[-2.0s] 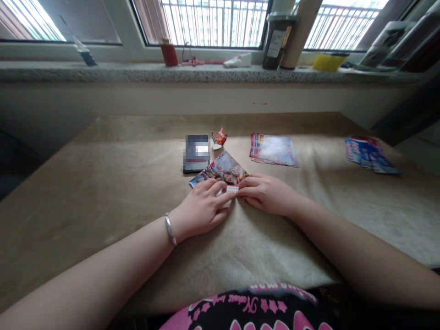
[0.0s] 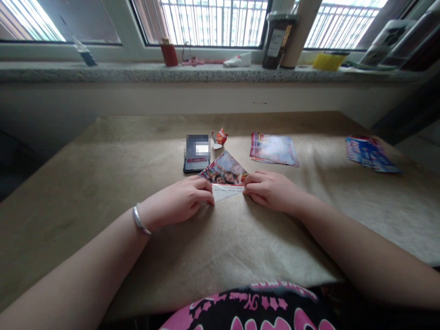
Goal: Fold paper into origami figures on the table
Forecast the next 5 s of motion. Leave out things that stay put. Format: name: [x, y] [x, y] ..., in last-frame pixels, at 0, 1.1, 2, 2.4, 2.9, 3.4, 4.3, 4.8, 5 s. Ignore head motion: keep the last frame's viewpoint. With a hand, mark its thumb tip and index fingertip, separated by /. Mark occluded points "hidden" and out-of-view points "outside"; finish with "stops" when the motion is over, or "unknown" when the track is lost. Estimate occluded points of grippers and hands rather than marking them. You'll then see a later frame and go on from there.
folded printed flyer paper: [225, 176] [225, 178] [230, 178] [239, 183] [244, 191] [243, 187] [238, 169] [237, 171] [240, 173]
left hand: [198, 198]/[216, 207] [200, 199]/[206, 207] [213, 201]/[223, 199] [214, 202]/[227, 206] [212, 198]/[223, 205] [214, 198]/[224, 194] [216, 201]/[225, 180] [215, 202]/[224, 183] [217, 203]/[226, 186]
right hand: [250, 193]/[246, 196] [266, 188]/[259, 192] [262, 179]/[257, 174] [257, 181]/[247, 161] [257, 181]/[248, 173] [261, 172]/[257, 175] [250, 188]/[245, 183] [253, 186]/[249, 188] [256, 194]/[253, 197]

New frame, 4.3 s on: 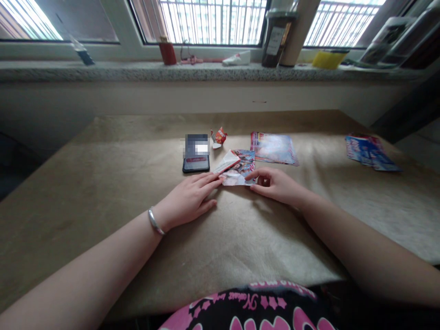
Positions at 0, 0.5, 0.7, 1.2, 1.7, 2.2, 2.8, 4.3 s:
folded printed flyer paper: [239, 169] [237, 171] [240, 173] [245, 178] [246, 175] [245, 176] [247, 176] [243, 176]
left hand: [217, 201]/[225, 180] [215, 202]/[224, 183] [217, 203]/[227, 185] [220, 211]/[235, 194] [221, 208]/[234, 188] [222, 205]/[236, 190] [224, 208]/[239, 196] [222, 203]/[232, 199]
right hand: [250, 187]/[246, 183] [253, 185]/[250, 188] [257, 193]/[254, 197] [263, 191]/[258, 195] [255, 173]/[255, 175] [253, 174]/[252, 176] [258, 173]/[255, 170] [239, 185]/[243, 185]

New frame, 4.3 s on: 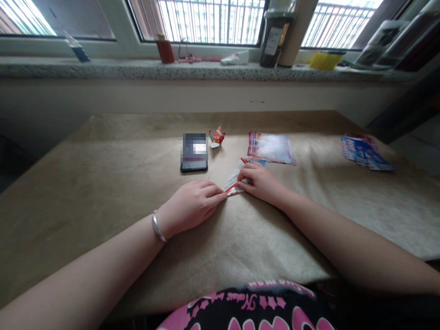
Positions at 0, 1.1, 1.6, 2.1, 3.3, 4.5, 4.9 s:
left hand: [219, 202]/[229, 198] [220, 203]/[227, 197] [216, 203]/[225, 200] [218, 203]/[226, 201] [206, 202]/[214, 207] [215, 204]/[224, 201] [215, 204]/[222, 202]
right hand: [236, 184]/[240, 184] [228, 191]/[232, 191] [229, 189]/[233, 189] [229, 190]/[234, 188] [229, 190]/[234, 189] [230, 196]/[225, 198] [232, 196]/[230, 198]

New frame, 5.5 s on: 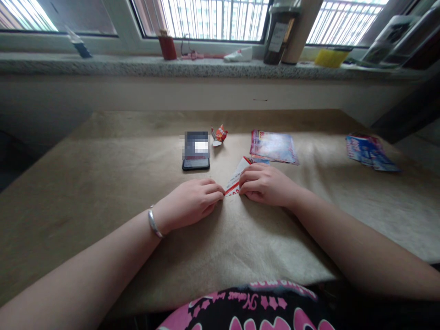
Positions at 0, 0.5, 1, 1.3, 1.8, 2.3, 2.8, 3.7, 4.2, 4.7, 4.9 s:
left hand: [219, 201]/[224, 202] [216, 198]/[223, 199] [222, 202]/[231, 189] stops
right hand: [245, 191]/[241, 196] [245, 190]/[241, 195] [239, 187]/[236, 190] [244, 187]/[240, 190] [250, 187]/[245, 191] [240, 188]/[236, 191] [247, 188]/[242, 191] [261, 187]/[258, 192] [271, 186]/[267, 192] [274, 186]/[271, 192] [268, 183]/[267, 187]

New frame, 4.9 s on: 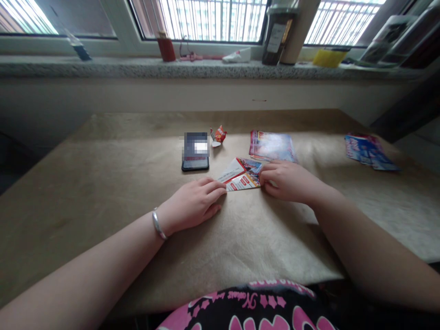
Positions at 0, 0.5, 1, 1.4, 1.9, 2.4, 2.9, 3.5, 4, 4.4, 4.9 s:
folded printed flyer paper: [243, 175] [227, 180] [226, 185] [229, 185] [230, 185] [230, 186] [230, 185] [228, 185] [232, 183] stops
left hand: [221, 203]/[228, 194] [219, 201]/[226, 203] [218, 216]/[228, 187] [224, 213]/[230, 188] [225, 211]/[235, 190] [224, 209]/[233, 192] [214, 192]/[213, 186] [218, 199]/[226, 181] [221, 201]/[228, 194] [219, 200]/[228, 195] [223, 210]/[240, 200]
right hand: [265, 184]/[265, 188] [246, 188]/[240, 175] [244, 186]/[239, 171] [242, 188]/[237, 173] [252, 177]/[253, 183] [249, 204]/[240, 187] [252, 199]/[244, 186] [253, 186]/[243, 184] [258, 181]/[245, 174] [254, 195]/[248, 189] [253, 191]/[252, 189]

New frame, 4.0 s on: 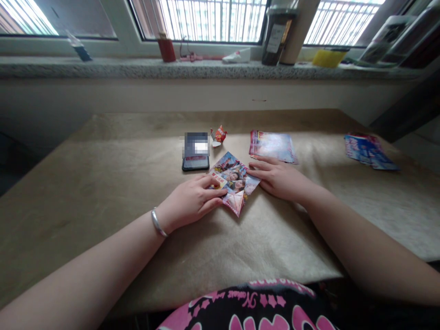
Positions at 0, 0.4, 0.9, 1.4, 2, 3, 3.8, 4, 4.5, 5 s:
left hand: [222, 199]/[229, 193] [220, 198]/[229, 193] [225, 208]/[241, 198] [224, 218]/[243, 202] [227, 219]/[245, 201] [229, 224]/[246, 208] stops
right hand: [258, 180]/[245, 173] [255, 194]/[248, 188] [254, 190]/[253, 188] [253, 185]/[251, 187] [255, 183]/[252, 185] [251, 174]/[254, 174] [249, 180]/[252, 182] [249, 181]/[252, 180] [247, 183]/[246, 184] [250, 174]/[250, 175]

